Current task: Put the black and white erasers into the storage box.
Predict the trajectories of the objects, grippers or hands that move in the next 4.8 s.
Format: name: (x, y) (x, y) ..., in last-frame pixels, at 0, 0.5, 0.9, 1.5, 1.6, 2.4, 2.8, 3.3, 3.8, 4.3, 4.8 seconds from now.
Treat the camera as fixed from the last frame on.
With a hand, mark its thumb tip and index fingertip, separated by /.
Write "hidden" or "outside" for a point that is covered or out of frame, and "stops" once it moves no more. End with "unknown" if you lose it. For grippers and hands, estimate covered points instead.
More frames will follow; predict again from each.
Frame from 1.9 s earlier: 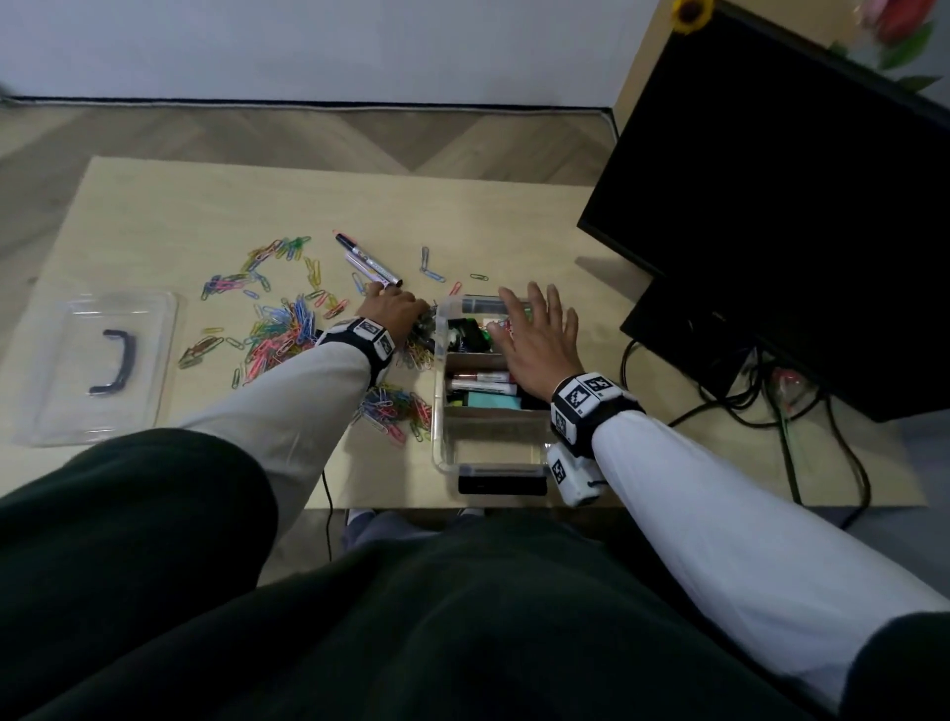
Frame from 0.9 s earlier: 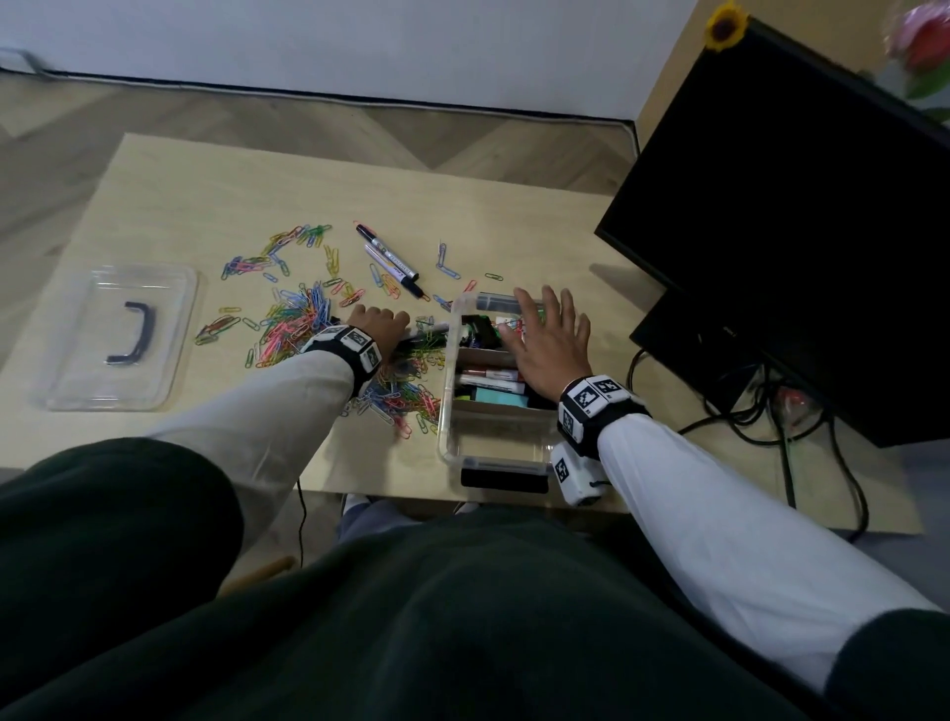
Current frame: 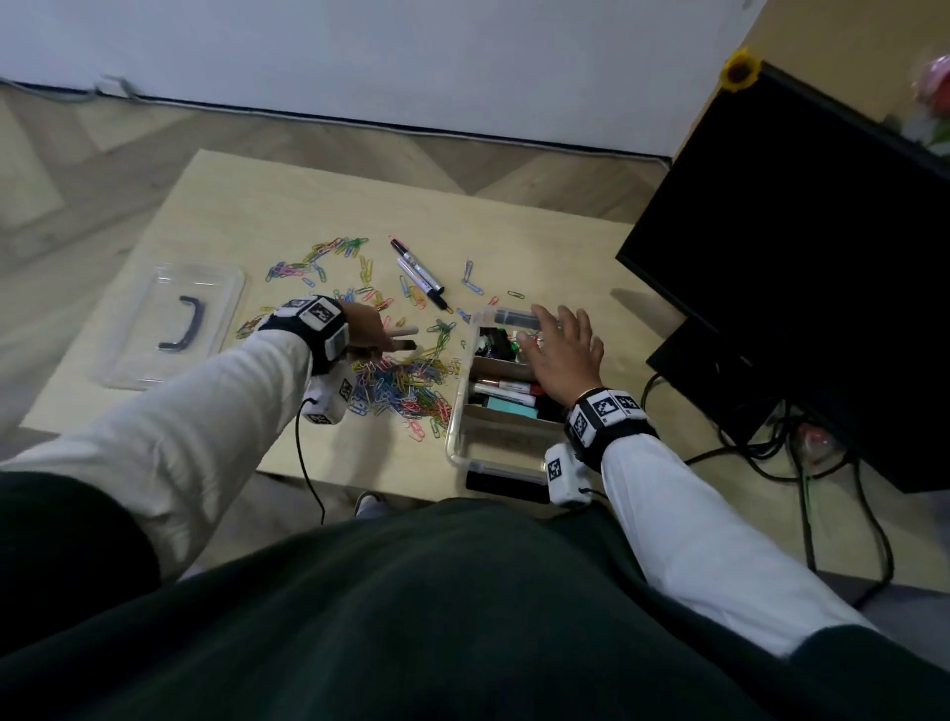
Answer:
black marker: (398, 345) (514, 312) (527, 342) (511, 367) (506, 383) (503, 399) stops
white pen: (396, 332) (511, 300) (528, 307) (501, 298) (500, 303) (514, 348) (522, 380) hidden hidden hidden hidden
white marker with black cap: (420, 282) (420, 282) (420, 282) (420, 282) (420, 282) (420, 282) (420, 282) (420, 282) (420, 282) (426, 297) (431, 311)
slim marker with dark ends: (417, 266) (417, 266) (417, 266) (417, 266) (417, 266) (417, 266) (417, 266) (417, 266) (417, 266) (408, 256) (386, 290)
left hand: (399, 346)/(374, 358) (510, 320)/(496, 341) (522, 321)/(521, 340) (488, 301)/(498, 318) (487, 308)/(493, 323) (519, 333)/(498, 329) (508, 374)/(507, 359) (505, 352)/(496, 344) (427, 310)/(441, 292) (428, 305)/(446, 286) (447, 295)/(436, 284)
right hand: (522, 333)/(535, 308) (541, 296)/(534, 301) (565, 314)/(559, 311) (547, 344)/(544, 341) (542, 368)/(544, 363) (542, 374)/(539, 370) (554, 347)/(547, 342) (531, 333)/(528, 304) (470, 342)/(509, 300) stops

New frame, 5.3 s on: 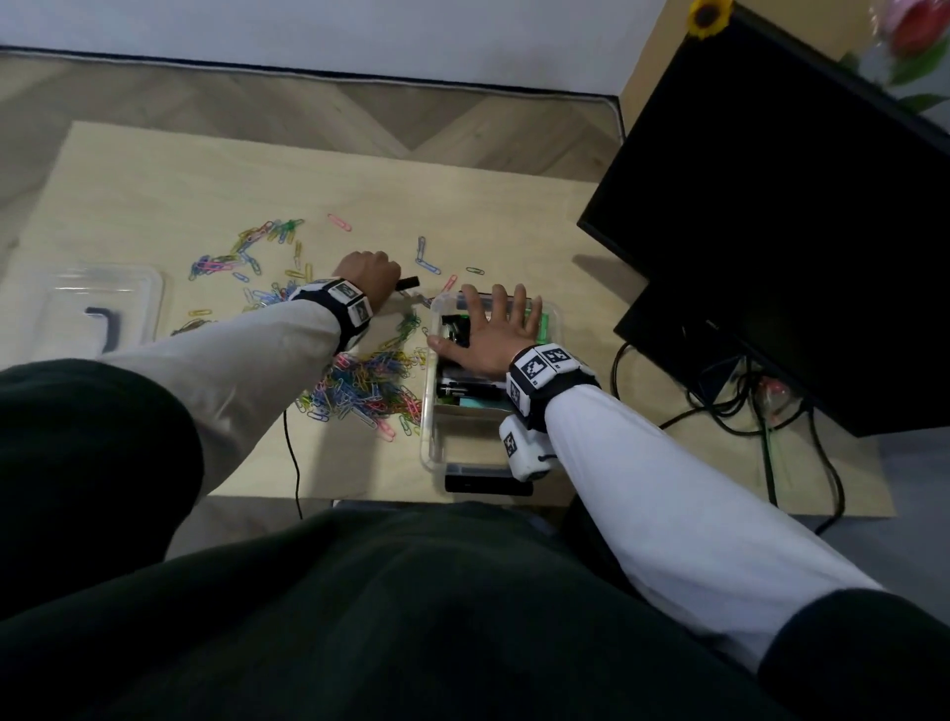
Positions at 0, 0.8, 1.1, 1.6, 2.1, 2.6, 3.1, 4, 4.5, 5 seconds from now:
white marker with black cap: (402, 284) (475, 302) (478, 336) (510, 324) (495, 361) hidden hidden (479, 383) stops
slim marker with dark ends: (378, 283) (485, 295) (428, 359) (436, 347) (444, 335) (452, 323) (455, 337) (479, 407) stops
left hand: (382, 280)/(379, 280) (456, 305)/(453, 295) (493, 297)/(493, 293) (476, 306)/(463, 326) (485, 324)/(473, 336) (452, 298)/(459, 303) (435, 279)/(437, 290) (437, 346)/(427, 325) (424, 334)/(420, 335) (319, 331)/(313, 320)
right hand: (430, 341)/(470, 287) (472, 309)/(483, 285) (519, 314)/(530, 306) (549, 318)/(550, 314) (494, 372)/(489, 357) (504, 374)/(486, 375) (462, 358)/(464, 350) (515, 399)/(499, 398) (455, 355)/(450, 350) (387, 382)/(409, 322)

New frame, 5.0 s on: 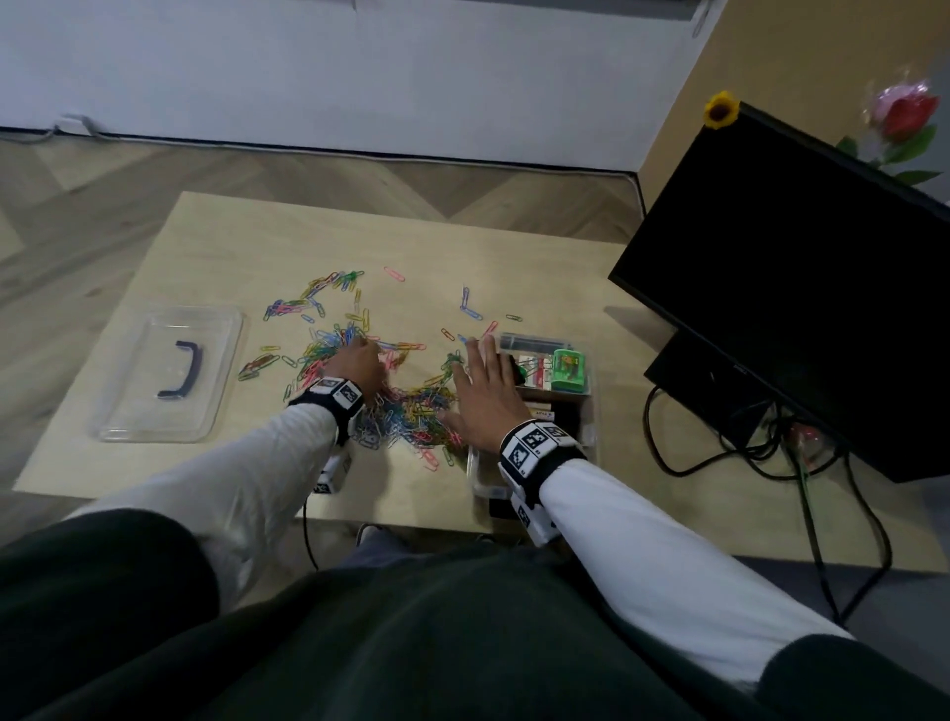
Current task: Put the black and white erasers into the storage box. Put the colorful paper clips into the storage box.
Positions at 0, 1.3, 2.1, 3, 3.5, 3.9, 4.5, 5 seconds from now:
pile of colorful paper clips: (389, 401) (389, 401) (389, 401) (389, 401) (389, 401) (389, 401) (317, 377) (326, 385)
left hand: (377, 366)/(371, 357) (373, 379)/(363, 375) (383, 357)/(373, 356) (518, 359)/(510, 349) (500, 342)/(497, 339) (373, 406)/(365, 371) (342, 421)/(344, 394) (340, 391)/(335, 387)
right hand: (439, 411)/(459, 358) (445, 413)/(459, 366) (446, 405)/(452, 366) (554, 359)/(552, 329) (554, 363)/(554, 330) (443, 351)/(438, 329) (411, 430)/(411, 392) (419, 413)/(415, 394)

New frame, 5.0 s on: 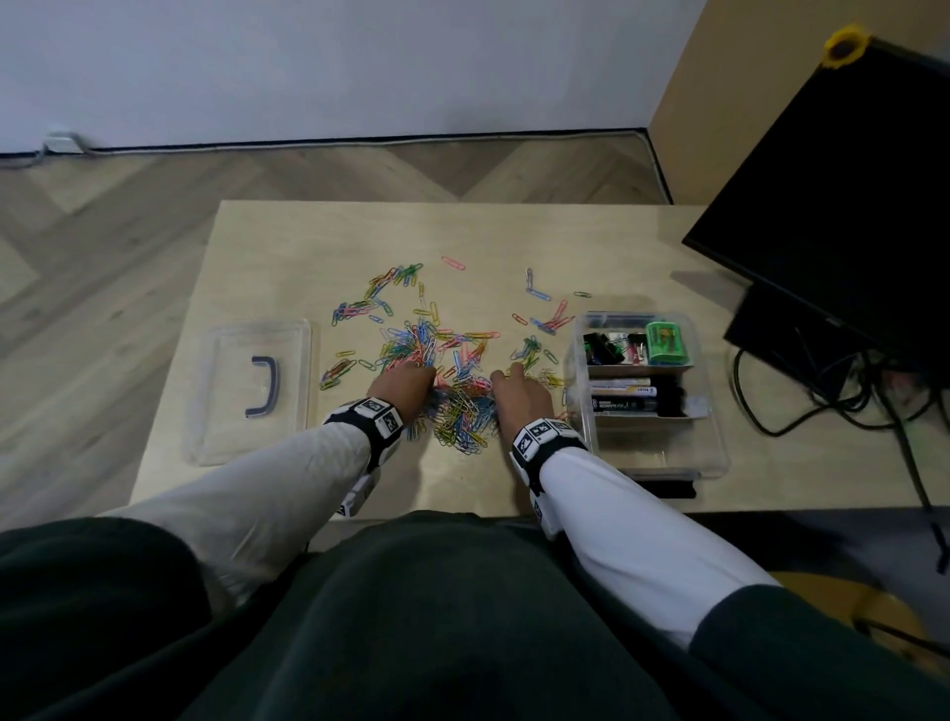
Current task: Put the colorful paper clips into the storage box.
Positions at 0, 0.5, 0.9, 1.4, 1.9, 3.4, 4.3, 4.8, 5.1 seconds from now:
pile of colorful paper clips: (450, 387) (458, 389) (476, 391) (476, 391) (476, 391) (476, 391) (476, 391) (476, 391) (485, 377)
small bunch of paper clips: hidden hidden (441, 344) (455, 335) (476, 337) hidden hidden hidden hidden
small bunch of paper clips: hidden hidden (512, 346) (506, 328) (531, 323) (641, 434) hidden hidden hidden
left hand: (430, 389)/(423, 386) (447, 361)/(434, 366) (445, 346)/(433, 357) (454, 333)/(456, 345) (471, 333)/(475, 345) (598, 383)/(578, 392) (571, 463)/(566, 406) (539, 407)/(531, 405) (490, 399)/(488, 398)
right hand: (515, 403)/(506, 384) (525, 373)/(515, 369) (517, 343)/(519, 348) (516, 320)/(524, 321) (536, 318)/(527, 312) (654, 435)/(630, 434) (631, 438)/(644, 419) (612, 383)/(615, 384) (556, 386)/(546, 377)

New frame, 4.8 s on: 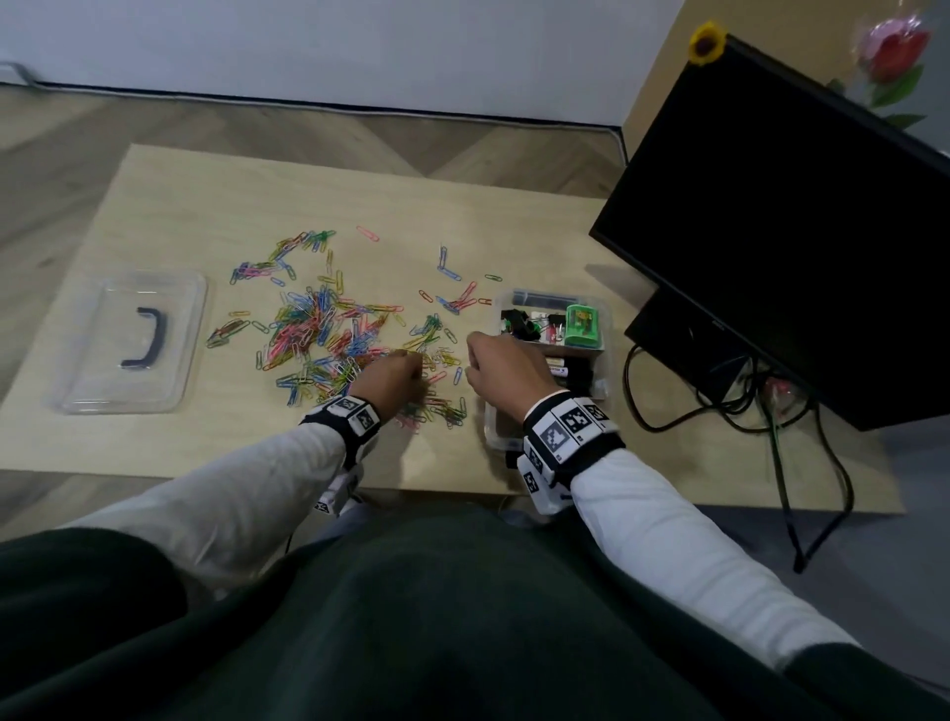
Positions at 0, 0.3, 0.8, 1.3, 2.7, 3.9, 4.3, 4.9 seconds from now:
pile of colorful paper clips: (334, 342) (344, 343) (333, 342) (334, 347) (327, 338) (327, 338) (350, 362) (326, 351)
left hand: (421, 382)/(413, 380) (371, 370)/(369, 369) (354, 427)/(344, 363) (342, 364)/(340, 358) (472, 355)/(468, 354) (434, 354)/(438, 351) (302, 359)/(291, 333) (272, 359)/(244, 326)
right hand: (476, 361)/(478, 362) (427, 361)/(421, 351) (397, 391)/(387, 366) (416, 358)/(408, 364) (509, 349)/(501, 336) (489, 360)/(479, 358) (401, 347)/(398, 344) (388, 388)/(403, 377)

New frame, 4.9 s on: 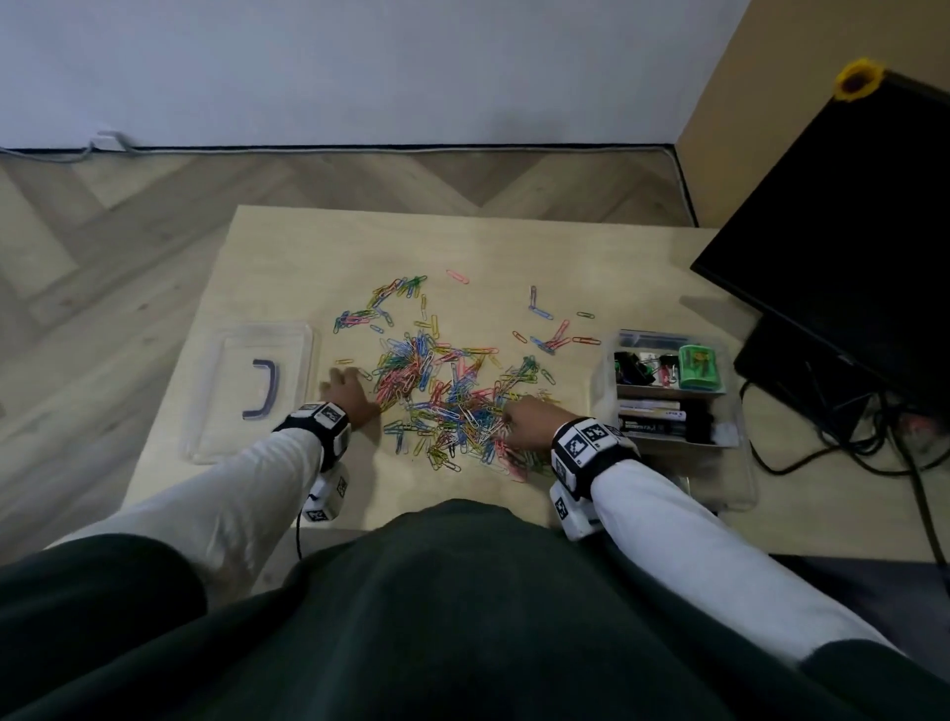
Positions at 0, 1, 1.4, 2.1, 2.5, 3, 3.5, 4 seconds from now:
pile of colorful paper clips: (442, 401) (457, 402) (455, 406) (476, 422) (542, 469) stops
tangled bunch of paper clips: hidden hidden hidden (522, 384) (546, 360) (557, 368) (557, 394) (562, 391)
left hand: (379, 406)/(350, 374) (411, 407)/(405, 407) (415, 396)/(411, 392) (442, 381)/(440, 388) (479, 377)/(476, 385) (492, 397)/(491, 404) (508, 406)/(505, 411) (534, 417)/(532, 424)
right hand: (498, 435)/(508, 422) (537, 402)/(525, 391) (523, 406)/(520, 386) (528, 379)/(531, 388) (552, 356)/(549, 361) (557, 365)/(565, 374) (589, 371)/(570, 357) (601, 349)/(581, 340)

